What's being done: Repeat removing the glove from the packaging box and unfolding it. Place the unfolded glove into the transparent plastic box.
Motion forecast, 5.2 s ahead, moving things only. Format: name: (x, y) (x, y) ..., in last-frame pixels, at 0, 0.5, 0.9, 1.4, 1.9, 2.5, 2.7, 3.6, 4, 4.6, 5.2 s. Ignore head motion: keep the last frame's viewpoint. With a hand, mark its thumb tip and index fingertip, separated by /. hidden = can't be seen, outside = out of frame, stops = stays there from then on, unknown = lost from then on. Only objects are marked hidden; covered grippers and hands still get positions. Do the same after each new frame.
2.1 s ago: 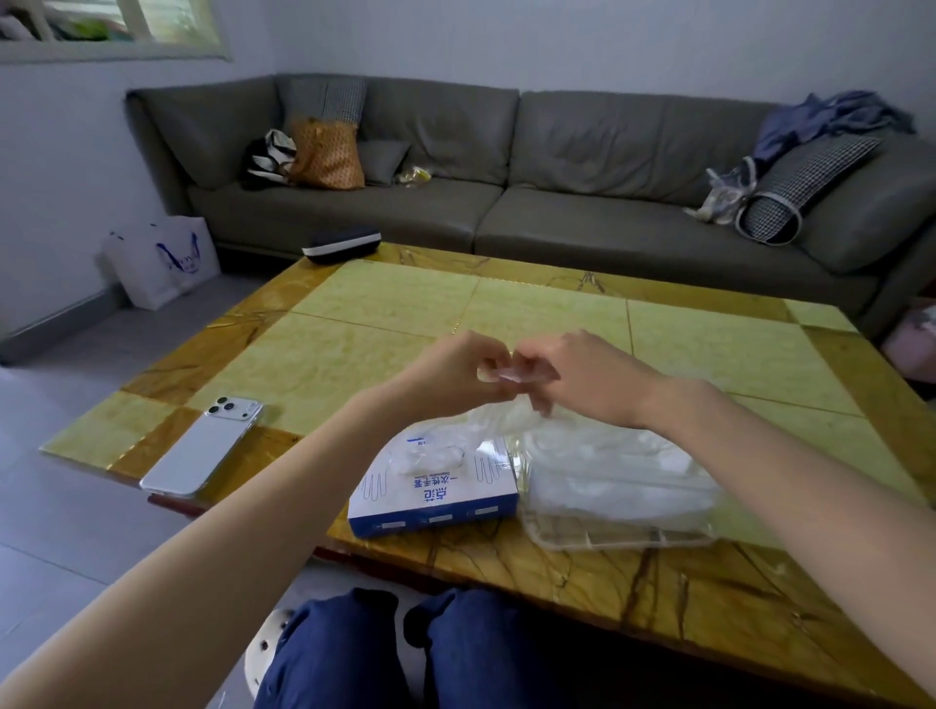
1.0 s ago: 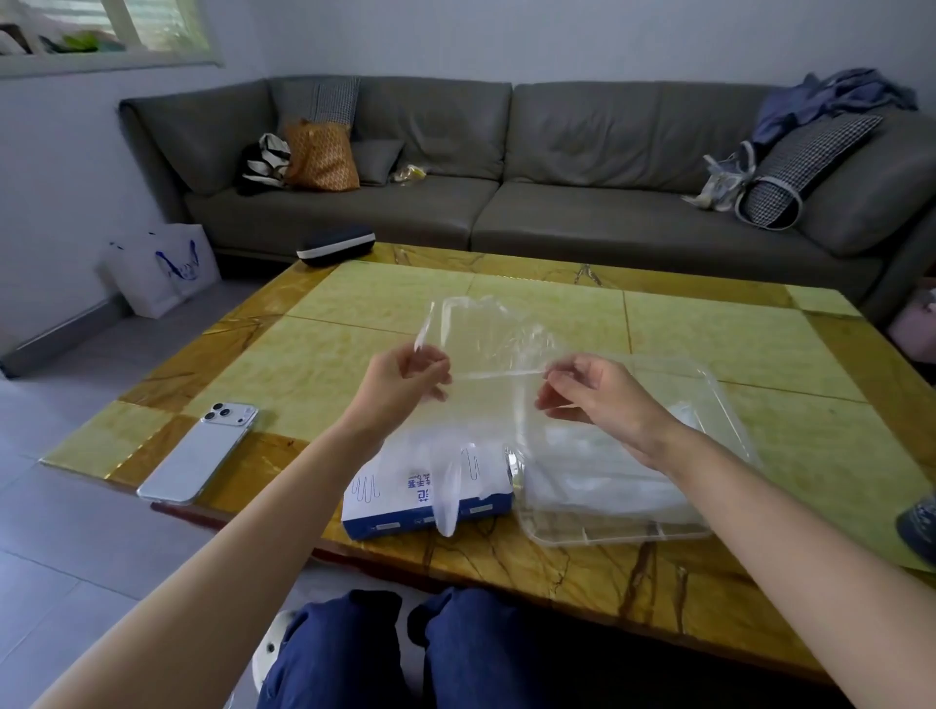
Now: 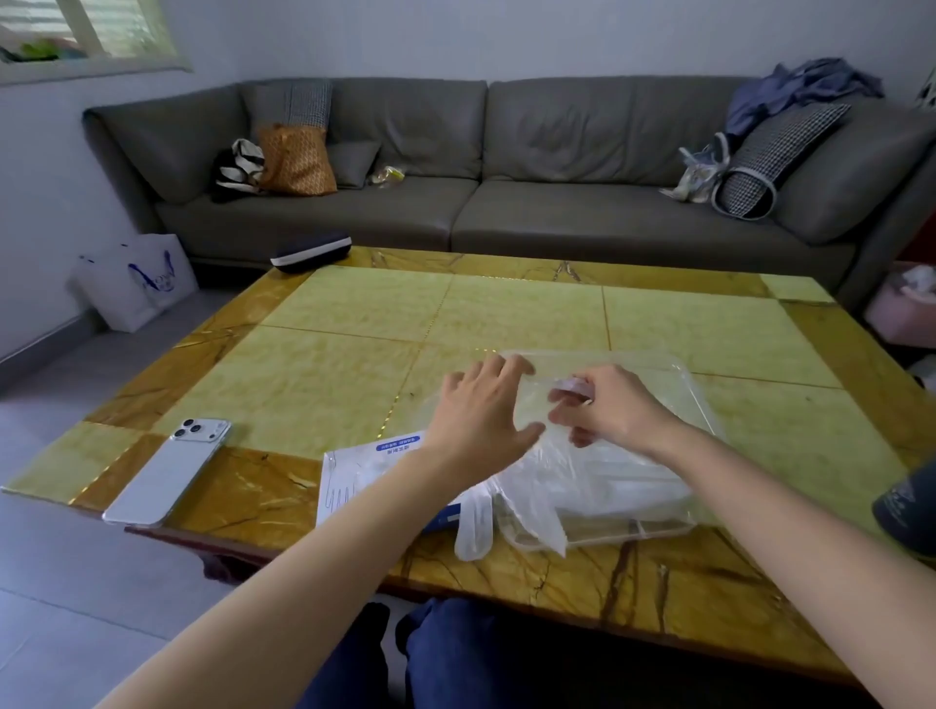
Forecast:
clear plastic glove: (519, 468) (597, 354) (595, 395) (586, 439) (591, 459) hidden hidden hidden hidden hidden hidden
clear plastic glove: hidden hidden hidden hidden hidden hidden hidden (409, 454) (411, 458) (466, 395) (483, 410)
blue and white glove box: (392, 487) (392, 487) (392, 487) (392, 487) (392, 487) (392, 487) (392, 487) (412, 485) stops
left hand: (539, 413)/(531, 363) (524, 253)/(553, 252) (510, 413)/(566, 428) (541, 475)/(555, 474) (568, 467)/(551, 461) (430, 413)/(445, 377) (401, 510)/(395, 447) (411, 513)/(390, 447) (412, 513)/(390, 448) (384, 461)/(391, 410) (493, 366)/(501, 369)
right hand: (550, 416)/(554, 405) (657, 262)/(648, 263) (658, 400)/(602, 397) (611, 473)/(597, 463) (624, 467)/(595, 450) (493, 414)/(455, 372) (436, 461)/(404, 431) (419, 415)/(431, 426) (408, 428)/(427, 429) (484, 319)/(507, 340) (518, 291)/(520, 308)

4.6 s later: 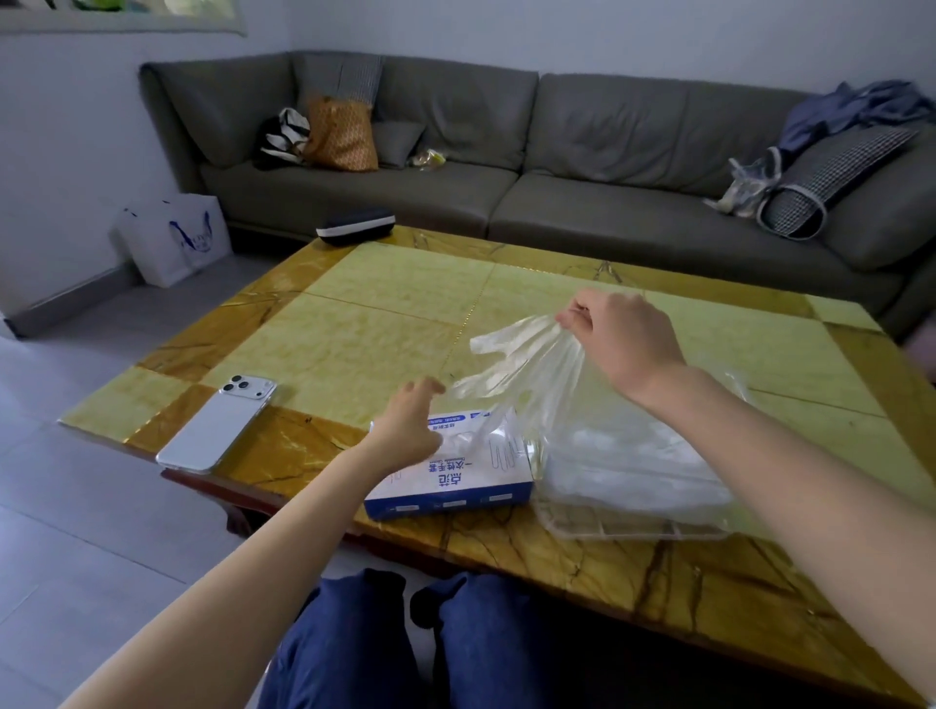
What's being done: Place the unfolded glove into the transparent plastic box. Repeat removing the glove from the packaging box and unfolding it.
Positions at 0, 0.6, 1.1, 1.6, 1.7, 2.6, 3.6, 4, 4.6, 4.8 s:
clear plastic glove: (529, 377) (550, 393) (556, 413) (668, 325) (647, 368) (636, 429) hidden hidden hidden hidden
left hand: (435, 434)/(444, 386) (566, 351)/(573, 355) (539, 326)/(546, 345) (598, 247)/(608, 270) (580, 299)/(606, 288) (581, 446)/(589, 444) (580, 374)/(606, 344) (413, 440)/(427, 415) (435, 466)/(430, 422) (437, 470)/(429, 422)
right hand: (558, 305)/(576, 328) (602, 280)/(595, 297) (576, 371)/(576, 362) (734, 244)/(739, 247) (714, 306)/(705, 310) (625, 454)/(611, 455) (621, 390)/(601, 380) (492, 440)/(457, 418) (449, 432)/(447, 439) (463, 421)/(467, 435)

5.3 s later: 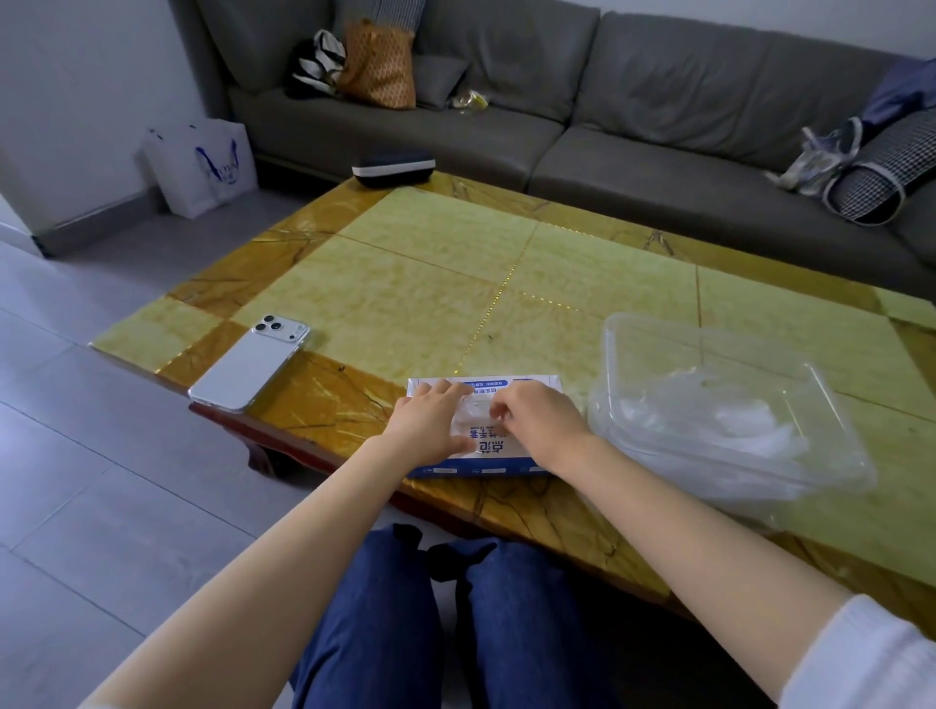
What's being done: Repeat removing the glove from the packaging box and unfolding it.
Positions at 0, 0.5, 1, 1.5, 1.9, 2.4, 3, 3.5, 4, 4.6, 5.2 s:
clear plastic glove: (477, 412) (497, 403) (563, 324) (640, 356) (610, 391) (602, 411) (755, 318) (726, 373) (692, 409) (691, 419) hidden
left hand: (478, 435)/(475, 379) (478, 439)/(476, 384) (478, 439)/(471, 387) (680, 389)/(641, 328) (622, 369)/(639, 347) (671, 345)/(647, 283) (754, 189)/(768, 178) (662, 367)/(699, 379) (682, 444)/(646, 430) (651, 426)/(642, 413) (478, 413)/(482, 377)
right hand: (498, 411)/(492, 406) (533, 353)/(521, 361) (622, 261)/(625, 266) (649, 304)/(637, 289) (627, 393)/(600, 321) (638, 381)/(651, 384) (842, 234)/(818, 209) (768, 395)/(730, 398) (703, 438)/(686, 428) (719, 439)/(706, 424) (546, 393)/(520, 364)

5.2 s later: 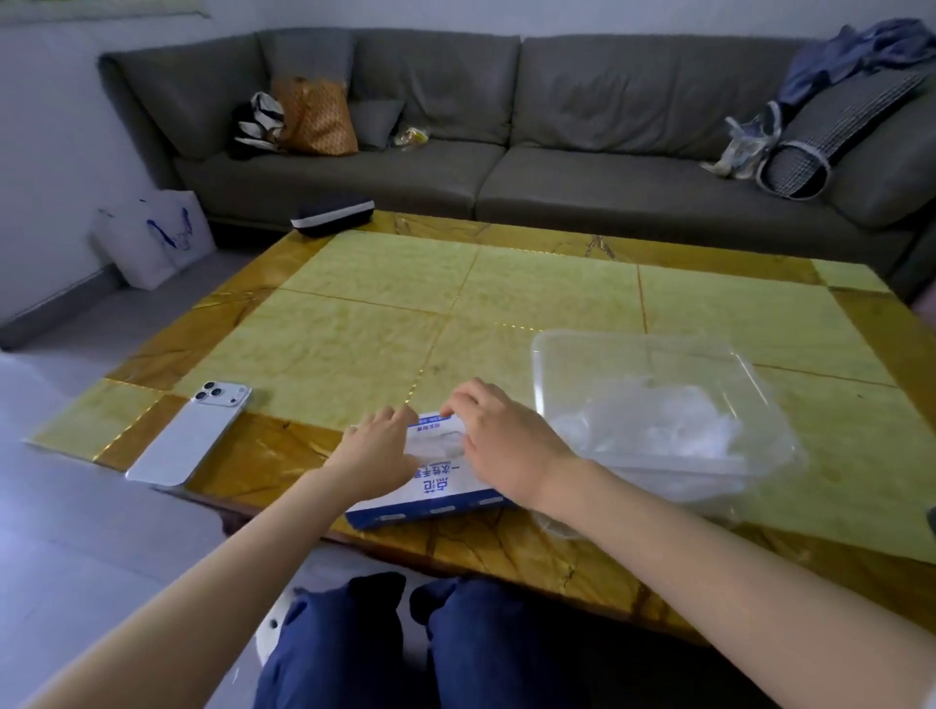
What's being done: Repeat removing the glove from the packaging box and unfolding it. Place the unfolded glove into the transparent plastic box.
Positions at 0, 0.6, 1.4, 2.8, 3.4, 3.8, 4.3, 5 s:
clear plastic glove: hidden (406, 450) (406, 457) (420, 445) (421, 436) (421, 445) (448, 438) (454, 415)
left hand: (415, 453)/(418, 414) (419, 477)/(412, 422) (417, 477)/(413, 427) (425, 476)/(416, 421) (428, 474)/(414, 421) (428, 478)/(416, 423) (428, 479)/(418, 420) (446, 494)/(460, 420)
right hand: (470, 425)/(441, 399) (415, 435)/(420, 442) (419, 450)/(418, 456) (419, 425)/(431, 420) (426, 418)/(427, 384) (433, 419)/(433, 419) (481, 470)/(471, 471) (466, 425)/(472, 454)

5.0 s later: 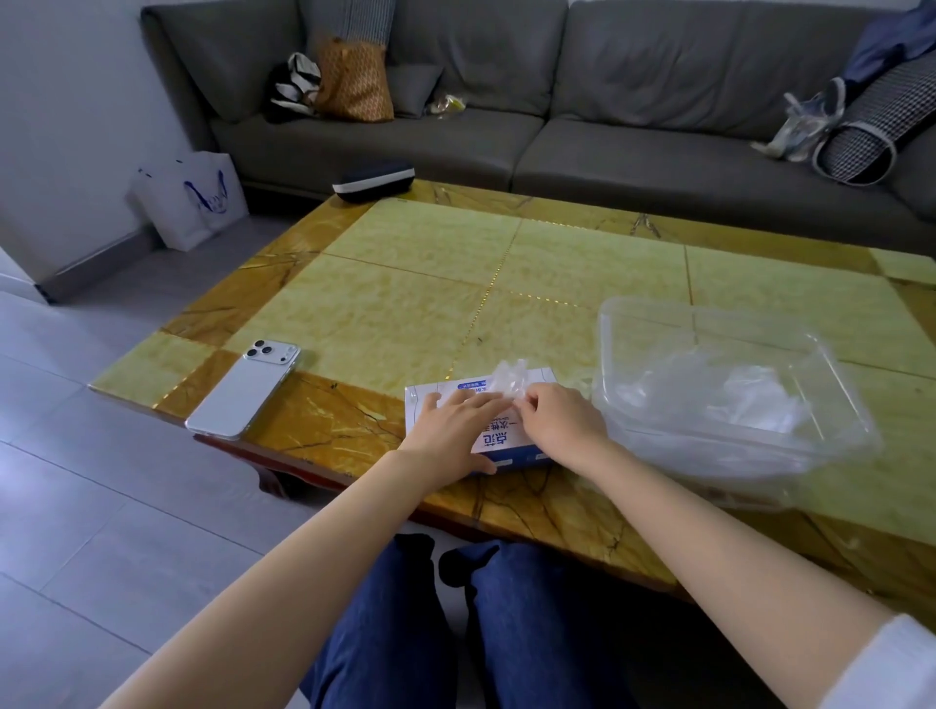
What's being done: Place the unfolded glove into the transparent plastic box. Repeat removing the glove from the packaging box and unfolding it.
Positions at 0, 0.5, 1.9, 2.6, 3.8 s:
clear plastic glove: (509, 383) (521, 394) (617, 385) (658, 339) (713, 365)
left hand: (497, 460)/(512, 389) (485, 473)/(503, 402) (626, 337)/(619, 341) (692, 252)/(686, 251) (683, 370)/(685, 380)
right hand: (520, 394)/(526, 422) (558, 347)/(561, 376) (716, 363)/(700, 370) (722, 393)/(724, 311) (779, 387)/(744, 394)

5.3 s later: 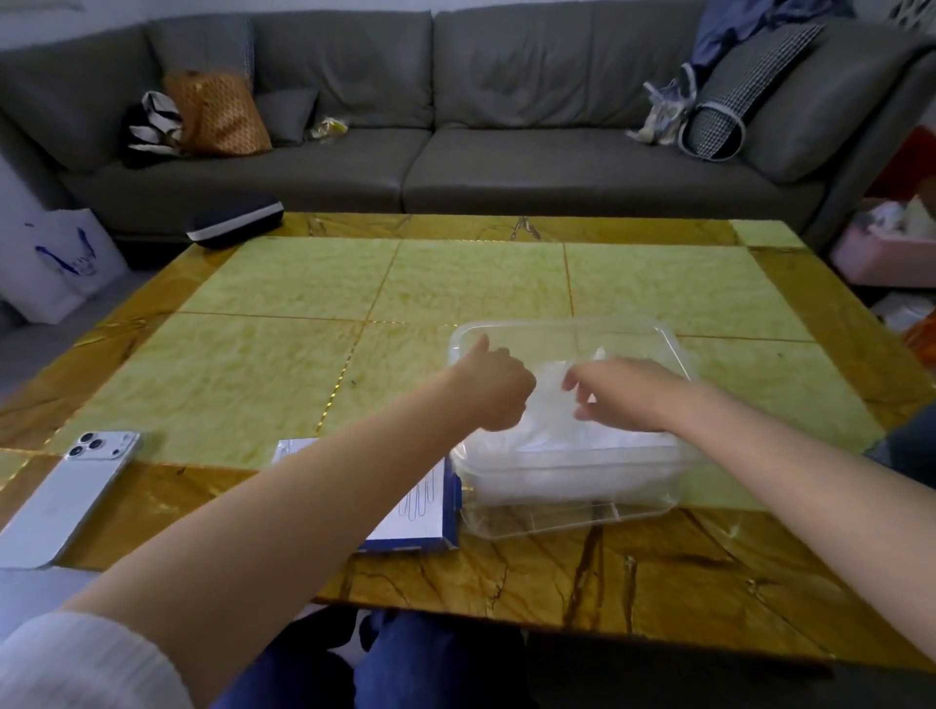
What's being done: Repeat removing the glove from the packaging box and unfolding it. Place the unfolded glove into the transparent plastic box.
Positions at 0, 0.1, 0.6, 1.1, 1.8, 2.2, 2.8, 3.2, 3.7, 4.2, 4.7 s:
clear plastic glove: hidden hidden (343, 473) (340, 489) (355, 481) (338, 498) (369, 498) (379, 492) (359, 498) (381, 429) (382, 432)
blue and white glove box: (366, 494) (366, 494) (366, 494) (368, 501) (369, 501) (364, 500) (344, 513) (351, 518) (360, 516) (356, 519) (357, 534)
left hand: (520, 392)/(516, 387) (511, 365)/(517, 345) (313, 492)/(328, 454) (344, 507)/(327, 458) (344, 504)/(324, 457) (344, 501)/(322, 458) (377, 502)/(385, 462) (383, 504)/(387, 486) (380, 521)/(359, 490) (379, 522)/(367, 493) (363, 462)/(342, 400)
right hand: (572, 404)/(560, 379) (549, 372)/(529, 351) (373, 474)/(358, 440) (357, 473)/(375, 471) (391, 436)/(382, 445) (356, 485)/(351, 482) (364, 498)/(354, 477) (388, 480)/(386, 486) (395, 450)/(373, 452) (430, 350)/(431, 352) (437, 361)/(437, 370)

